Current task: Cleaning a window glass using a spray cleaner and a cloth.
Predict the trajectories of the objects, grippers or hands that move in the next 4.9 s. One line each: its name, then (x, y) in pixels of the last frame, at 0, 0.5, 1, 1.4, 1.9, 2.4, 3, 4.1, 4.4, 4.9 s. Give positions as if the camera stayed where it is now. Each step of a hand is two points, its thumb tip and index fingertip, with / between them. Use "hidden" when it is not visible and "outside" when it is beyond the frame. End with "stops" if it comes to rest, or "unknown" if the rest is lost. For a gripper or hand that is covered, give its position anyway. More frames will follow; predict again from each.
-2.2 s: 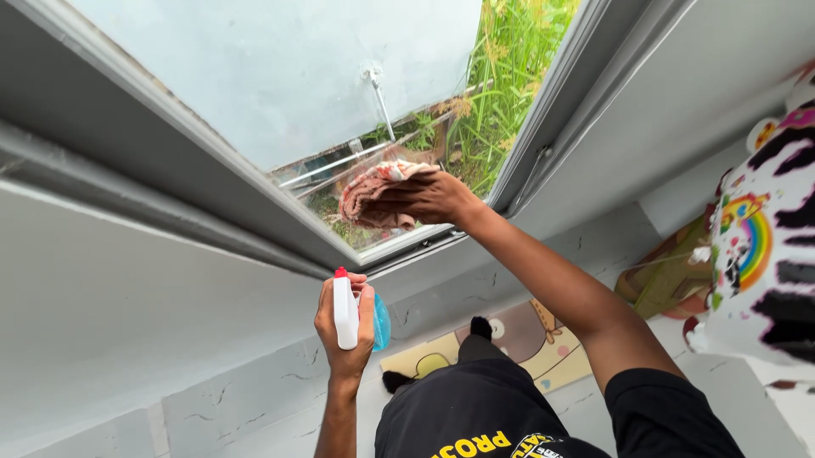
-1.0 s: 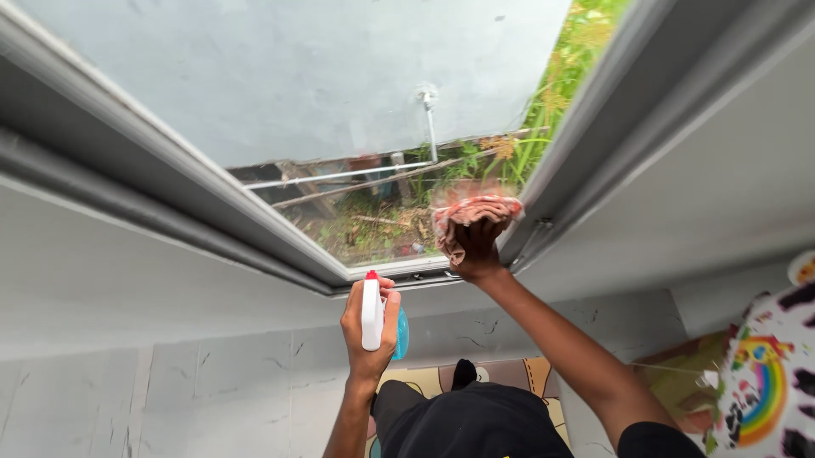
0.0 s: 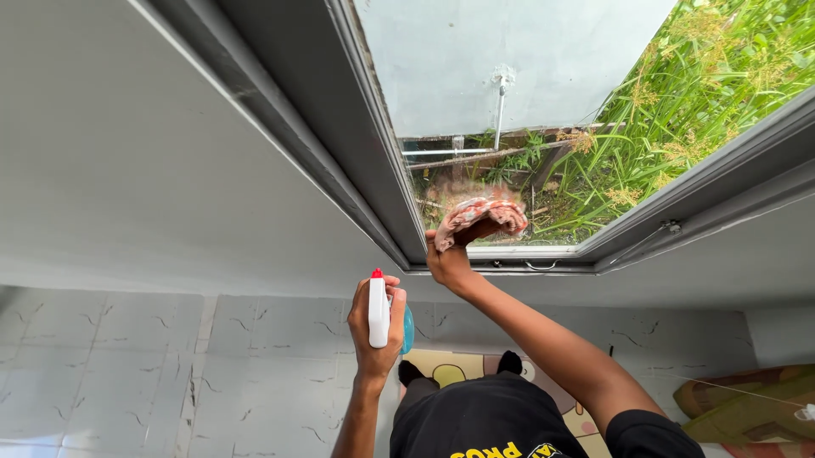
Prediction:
spray bottle with blue liquid and white trigger head: (385, 316) (368, 312) (398, 303) (453, 294) (495, 291) (483, 296) (419, 312) (379, 295) (383, 295) (410, 291)
pink cloth with red and white pattern: (481, 218) (442, 232) (449, 231) (499, 228) (556, 226) (572, 217) (517, 227) (446, 234) (449, 236) (472, 236)
left hand: (399, 291)/(396, 285) (385, 288)/(383, 282) (418, 284)/(416, 276) (475, 276)/(473, 268) (516, 273)/(512, 264) (500, 275)/(497, 266) (434, 292)/(431, 284) (399, 281)/(397, 271) (403, 280)/(401, 273) (431, 278)/(428, 270)
right hand: (427, 235)/(432, 228) (409, 254)/(410, 231) (459, 250)/(438, 235) (512, 250)/(500, 238) (561, 248)/(544, 224) (540, 236)/(556, 208) (471, 236)/(480, 225) (420, 262)/(433, 231) (450, 257)/(435, 240) (489, 257)/(463, 241)

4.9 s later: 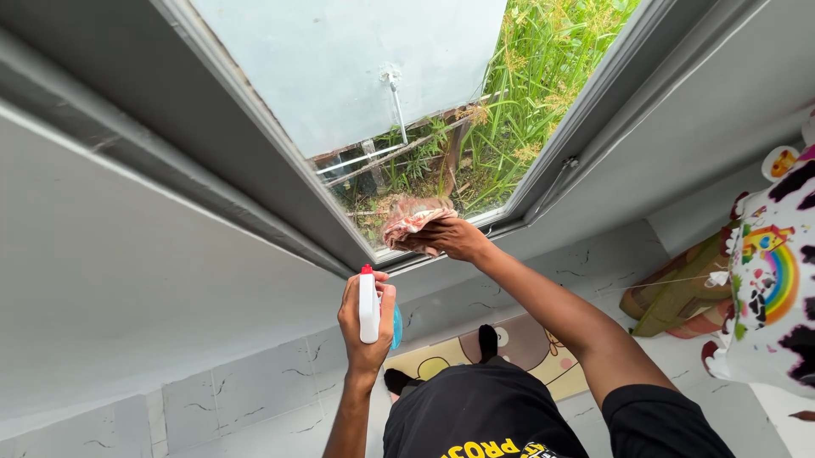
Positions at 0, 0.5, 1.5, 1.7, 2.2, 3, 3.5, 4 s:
spray bottle with blue liquid and white trigger head: (373, 309) (430, 278) (440, 299) (429, 315) (377, 354) (324, 332) (326, 320) (362, 299)
pink cloth with red and white pattern: (415, 228) (464, 210) (490, 201) (484, 204) (424, 230) (392, 247) (391, 252) (425, 229)
left hand: (389, 287)/(384, 280) (444, 258)/(439, 249) (446, 274)/(439, 269) (434, 290)/(426, 283) (382, 326)/(376, 321) (338, 313)/(335, 306) (342, 304)/(340, 295) (382, 285)/(379, 274)
right hand: (439, 241)/(409, 236) (483, 225)/(464, 220) (468, 231)/(485, 197) (455, 231)/(475, 204) (394, 256)/(408, 228) (376, 271)/(370, 254) (399, 278)/(384, 256) (438, 253)/(417, 233)

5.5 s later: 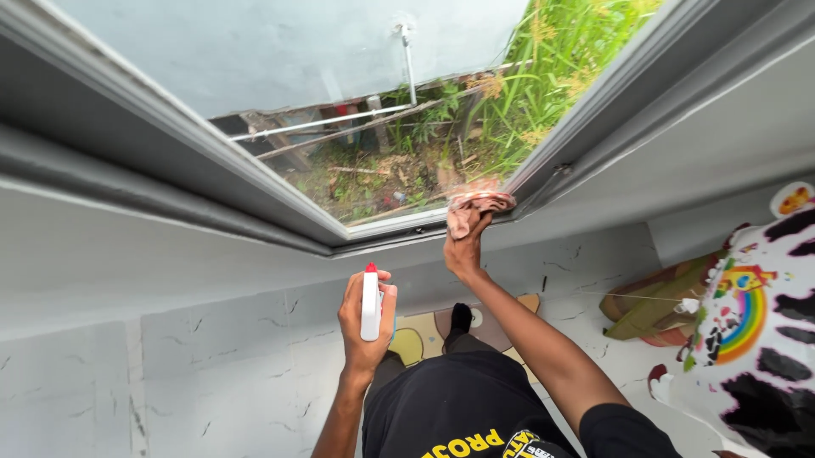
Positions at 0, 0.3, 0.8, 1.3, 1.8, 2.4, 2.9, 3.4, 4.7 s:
spray bottle with blue liquid and white trigger head: (372, 305) (342, 322) (302, 333) (277, 344) (303, 325) (388, 274) (417, 262) (389, 280) (313, 293)
pink cloth with red and white pattern: (476, 209) (460, 207) (412, 217) (367, 235) (402, 228) (461, 206) (471, 204) (461, 211) (395, 229)
left hand: (391, 288)/(386, 278) (358, 304)/(354, 296) (321, 317)/(318, 306) (297, 326)/(293, 315) (324, 308)/(320, 297) (411, 263)/(409, 251) (438, 251)/(436, 240) (407, 265)/(404, 252) (329, 262)/(330, 253)
right hand: (450, 226)/(474, 206) (434, 218)/(463, 205) (388, 228)/(421, 215) (365, 266)/(356, 234) (414, 251)/(397, 231) (471, 234)/(462, 211) (480, 230)/(469, 202) (448, 232)/(450, 206) (413, 206)/(399, 185)

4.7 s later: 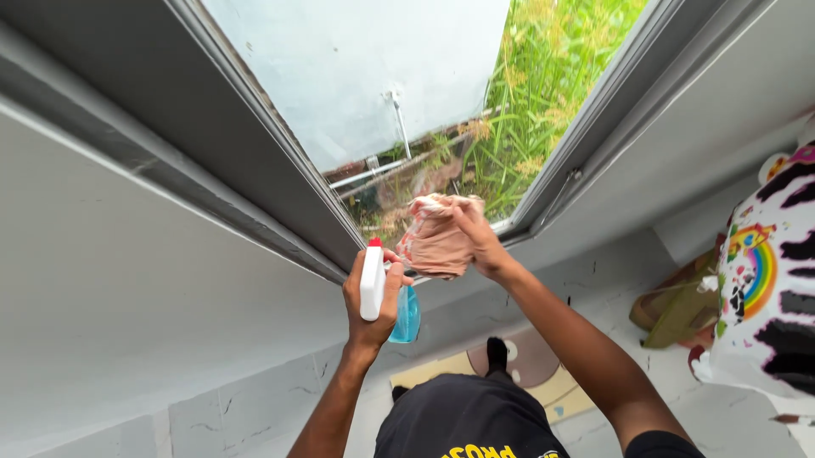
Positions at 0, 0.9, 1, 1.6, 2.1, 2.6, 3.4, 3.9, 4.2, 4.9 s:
spray bottle with blue liquid and white trigger head: (386, 294) (393, 221) (403, 219) (545, 154) (401, 202) (368, 242) (312, 274) (310, 269) (308, 266) (353, 256)
pink cloth with red and white pattern: (439, 237) (503, 191) (510, 190) (589, 176) (575, 177) (715, 50) (630, 2) (419, 58) (375, 70) (414, 78)
left hand: (397, 264)/(394, 257) (414, 178)/(406, 178) (427, 172)/(417, 175) (593, 112)/(573, 110) (422, 154)/(414, 165) (386, 201)/(379, 190) (327, 242)/(329, 221) (325, 237)/(325, 216) (325, 237)/(324, 210) (350, 218)/(311, 171)
right hand: (454, 212)/(436, 199) (519, 178)/(506, 158) (527, 177)/(514, 156) (607, 160)/(596, 136) (596, 159)/(586, 138) (683, 72)/(732, 19) (547, 28)/outside (379, 135)/(379, 121) (334, 137)/(313, 72) (398, 123)/(360, 111)

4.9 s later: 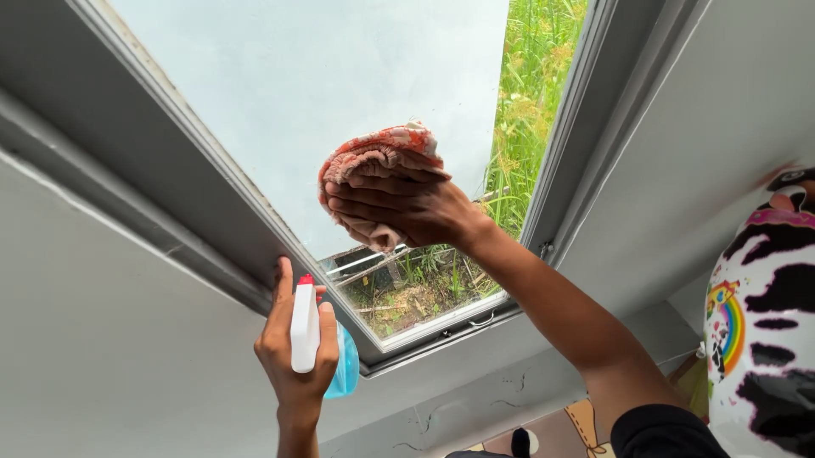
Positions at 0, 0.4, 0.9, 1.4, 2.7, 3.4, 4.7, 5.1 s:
spray bottle with blue liquid and white trigger head: (320, 338) (324, 333) (321, 339) (329, 338) (322, 349) (327, 337) (338, 324) (343, 328)
pink cloth with red and white pattern: (379, 184) (414, 155) (493, 94) (512, 110) (346, 223) (431, 220) (510, 156) (514, 174)
left hand: (318, 304)/(287, 265) (321, 300)/(280, 262) (310, 299)/(288, 278) (327, 300)/(321, 291) (331, 326)/(329, 304) (331, 312)/(326, 298) (336, 301)/(331, 290) (347, 304)/(341, 288)
right hand: (369, 219)/(333, 212) (405, 185)/(384, 171) (463, 124)/(458, 96) (486, 137)/(489, 113) (335, 251)/(314, 241) (417, 242)/(403, 243) (490, 177)/(481, 154) (486, 183)/(496, 173)

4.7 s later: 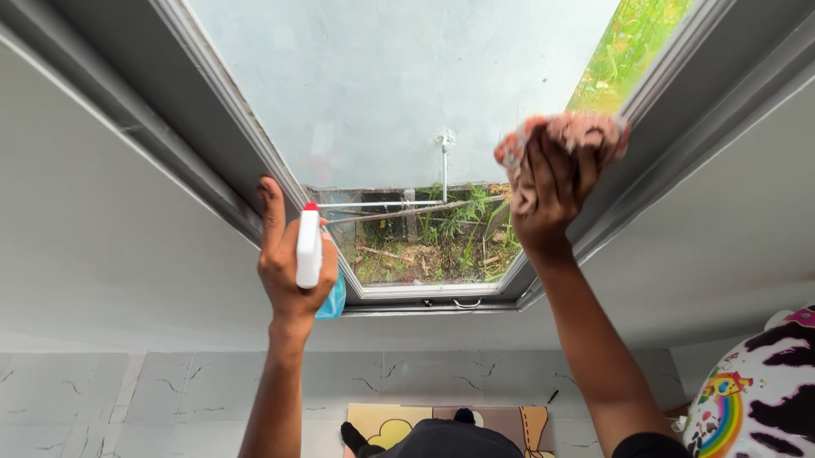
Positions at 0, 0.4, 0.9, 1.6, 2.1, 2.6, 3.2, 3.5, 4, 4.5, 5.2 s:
spray bottle with blue liquid and white trigger head: (316, 260) (320, 265) (317, 267) (312, 269) (321, 261) (330, 266) (334, 270) (330, 273) (320, 271) (312, 275) (352, 270)
pink cloth with red and white pattern: (559, 153) (555, 174) (399, 175) (357, 125) (405, 88) (594, 96) (609, 77) (536, 51) (348, 83) (372, 159) (503, 184)
left hand: (321, 236)/(321, 224) (331, 243)/(332, 226) (323, 257)/(330, 235) (323, 260)/(325, 233) (332, 244)/(333, 224) (341, 241)/(335, 227) (345, 246)/(342, 232) (341, 253)/(339, 240) (331, 264)/(334, 240) (323, 266)/(328, 246) (366, 249)/(362, 226)
right hand: (528, 168)/(528, 139) (521, 173)/(536, 165) (372, 171)/(376, 173) (315, 137)/(305, 122) (368, 96)/(360, 87) (536, 88)/(559, 87) (565, 85)/(582, 67) (492, 45)/(504, 35) (309, 82)/(304, 70) (329, 162)/(333, 152) (467, 181)/(477, 178)

